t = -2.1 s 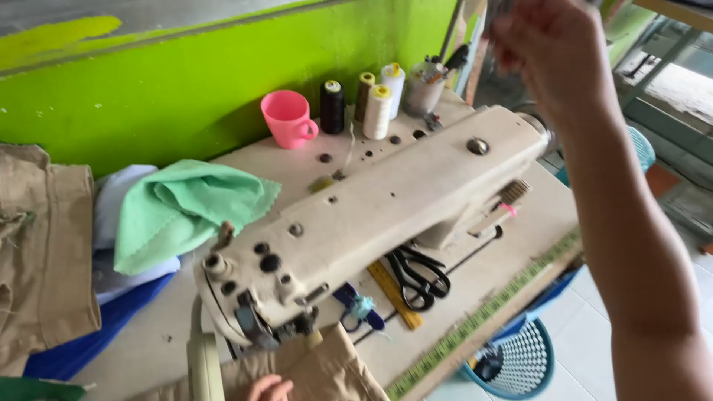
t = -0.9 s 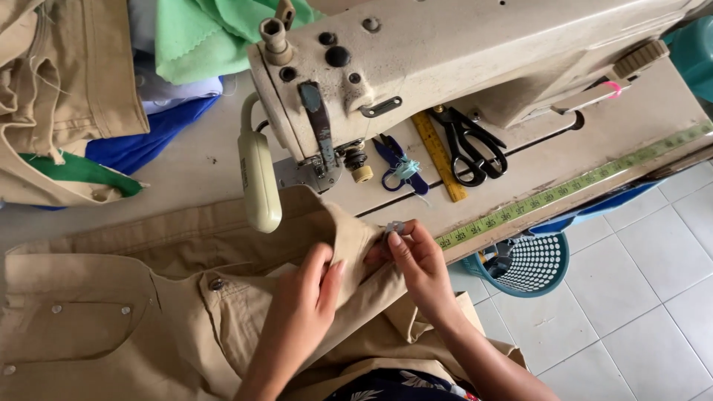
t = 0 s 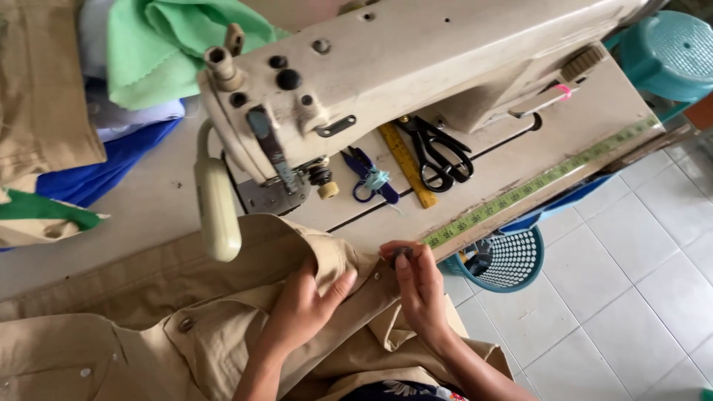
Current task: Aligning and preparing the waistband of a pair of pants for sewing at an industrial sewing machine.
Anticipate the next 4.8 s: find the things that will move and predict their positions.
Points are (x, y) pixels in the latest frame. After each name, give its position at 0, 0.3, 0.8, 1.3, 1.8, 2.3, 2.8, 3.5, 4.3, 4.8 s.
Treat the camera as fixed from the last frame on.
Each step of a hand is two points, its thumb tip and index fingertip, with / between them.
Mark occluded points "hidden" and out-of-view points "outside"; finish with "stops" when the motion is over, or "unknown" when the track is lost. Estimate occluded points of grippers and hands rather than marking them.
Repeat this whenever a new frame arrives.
khaki pants: (236, 329) (234, 314) (218, 339) (207, 341) (208, 337) (201, 338) stops
small razor blade: (402, 253) (420, 237) (393, 206) (326, 252) (318, 245) (299, 265) (297, 262) (296, 254) (290, 256) (290, 258)
left hand: (352, 276)/(346, 259) (317, 236)/(321, 206) (288, 306)/(293, 290) (277, 292)/(282, 287) (281, 283)/(290, 267) (278, 272)/(285, 274) (271, 271)/(282, 262) (274, 273)/(285, 263) (274, 254)/(280, 275) (275, 252)/(281, 266)
right hand: (402, 259)/(393, 258) (417, 244)/(408, 251) (391, 208)/(385, 196) (327, 261)/(329, 268) (318, 255)/(314, 257) (299, 272)/(305, 286) (295, 268)/(304, 284) (294, 262)/(308, 280) (288, 262)/(295, 280) (290, 264)/(299, 282)

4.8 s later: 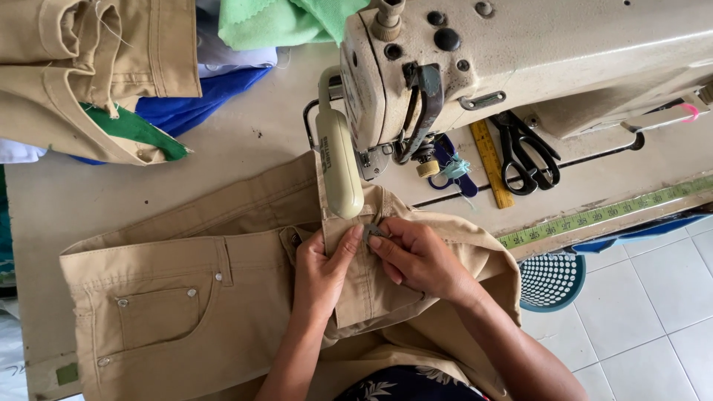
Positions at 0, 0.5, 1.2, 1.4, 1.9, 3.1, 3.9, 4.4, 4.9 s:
small razor blade: (373, 232) (371, 236) (372, 238) (371, 237) (371, 239) (373, 248) (377, 252) (374, 259) (374, 270)
left hand: (363, 222)/(365, 237) (361, 230)/(356, 257) (365, 227)/(355, 261) (361, 229)/(354, 263) (356, 228)/(356, 247) (369, 273)/(373, 220) (365, 288)/(374, 242) (370, 296)/(375, 236) (370, 297)/(374, 235)
right hand: (373, 237)/(378, 258) (369, 242)/(376, 260) (370, 247)/(380, 264) (370, 247)/(378, 265) (368, 247)/(376, 265) (369, 258)/(385, 272) (376, 264)/(378, 270) (370, 272)/(385, 283) (374, 285)/(392, 298)

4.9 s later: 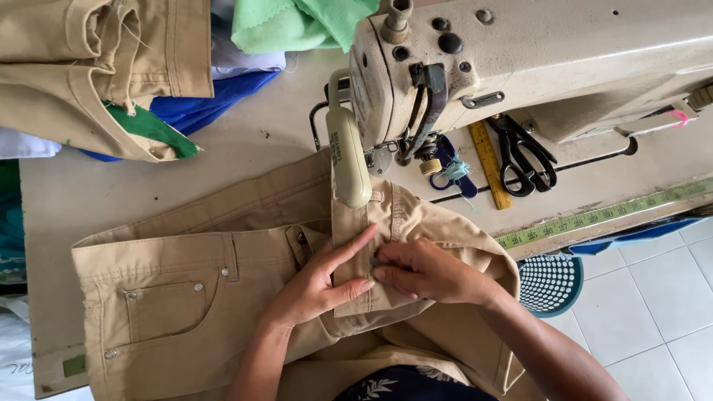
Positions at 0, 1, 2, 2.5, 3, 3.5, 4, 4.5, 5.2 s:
khaki pants: (277, 278) (275, 288) (277, 281) (275, 283) (276, 286) (281, 284) (283, 285) (288, 291) (287, 292)
small razor blade: (377, 262) (376, 234) (376, 246) (375, 254) (378, 249) (381, 260) (378, 266) (387, 278) (382, 278)
left hand: (372, 286)/(377, 227) (364, 268)/(359, 215) (370, 277)/(374, 217) (371, 283)/(373, 219) (373, 283)/(378, 231) (375, 288)/(379, 223) (371, 302)/(377, 255) (385, 297)/(389, 241) (369, 313)/(380, 271)
right hand: (376, 276)/(393, 289) (378, 244)/(389, 260) (369, 255)/(378, 275) (371, 267)/(381, 279) (374, 257)/(376, 266) (377, 265)/(382, 277) (375, 273)/(382, 283) (384, 289)/(397, 299) (377, 290)/(386, 295)

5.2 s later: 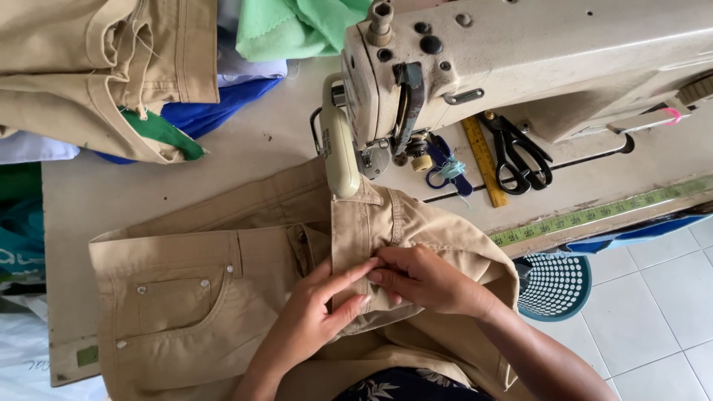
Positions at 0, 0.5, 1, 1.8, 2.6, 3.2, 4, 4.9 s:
khaki pants: (285, 278) (288, 279) (286, 280) (330, 299) (332, 308) (338, 312) (330, 306) (322, 307)
small razor blade: (377, 267) (383, 257) (397, 253) (396, 247) (435, 206) (415, 233) (405, 226) (398, 219)
left hand: (363, 300)/(373, 260) (378, 295)/(382, 233) (356, 303)/(354, 245) (321, 260)/(315, 266) (348, 268)/(333, 213) (364, 275)/(341, 200) (335, 263)/(333, 228) (326, 264)/(318, 215)
right hand: (371, 278)/(380, 284) (381, 267)/(395, 284) (408, 263)/(415, 278) (403, 254)/(392, 263) (437, 230)/(422, 220) (405, 269)/(400, 248) (404, 254)/(406, 247) (394, 248)/(388, 245)

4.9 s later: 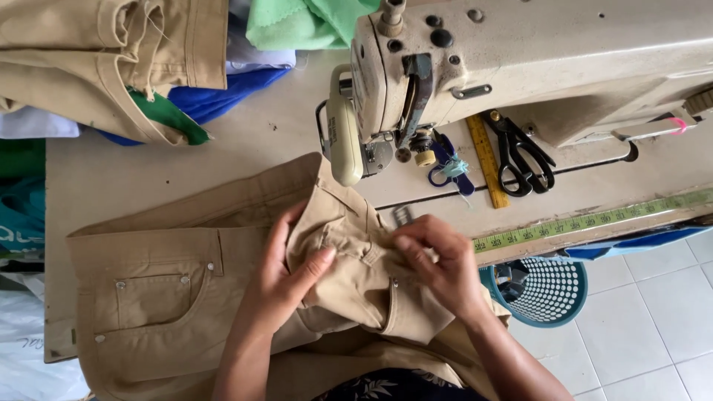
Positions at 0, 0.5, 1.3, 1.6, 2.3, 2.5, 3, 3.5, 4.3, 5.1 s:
khaki pants: (323, 299) (326, 294) (327, 324) (377, 334) (427, 324) (428, 318) (467, 303) (474, 306) (468, 302) (458, 298)
small razor blade: (402, 216) (498, 275) (530, 292) (634, 282) (385, 183) (382, 183) (427, 261) (414, 253) (397, 266) (379, 273)
left hand: (330, 256)/(322, 208) (327, 235)/(309, 183) (315, 272)/(301, 263) outside outside (341, 400)/(328, 386) (373, 275)/(370, 266) (370, 257)/(368, 262) (363, 256)/(365, 267) (364, 260)/(364, 269)
right hand: (397, 245)/(391, 241) (477, 310)/(485, 291) (528, 314)/(519, 318) (638, 301)/(620, 309) (384, 200)/(391, 206) (377, 202)/(384, 203) (421, 293)/(413, 275) (412, 266)/(402, 271) (391, 279)/(395, 261) (378, 264)/(373, 279)

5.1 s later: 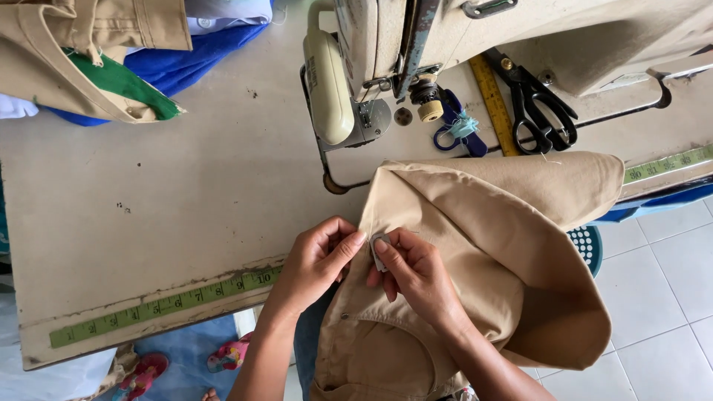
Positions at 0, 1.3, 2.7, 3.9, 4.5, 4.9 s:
small razor blade: (380, 250) (377, 240) (380, 236) (381, 237) (380, 237) (404, 227)
right hand: (378, 240)/(373, 258) (371, 243)/(374, 265) (374, 242)/(374, 261) (375, 243)/(376, 264) (374, 243)/(377, 266) (400, 229)/(394, 242)

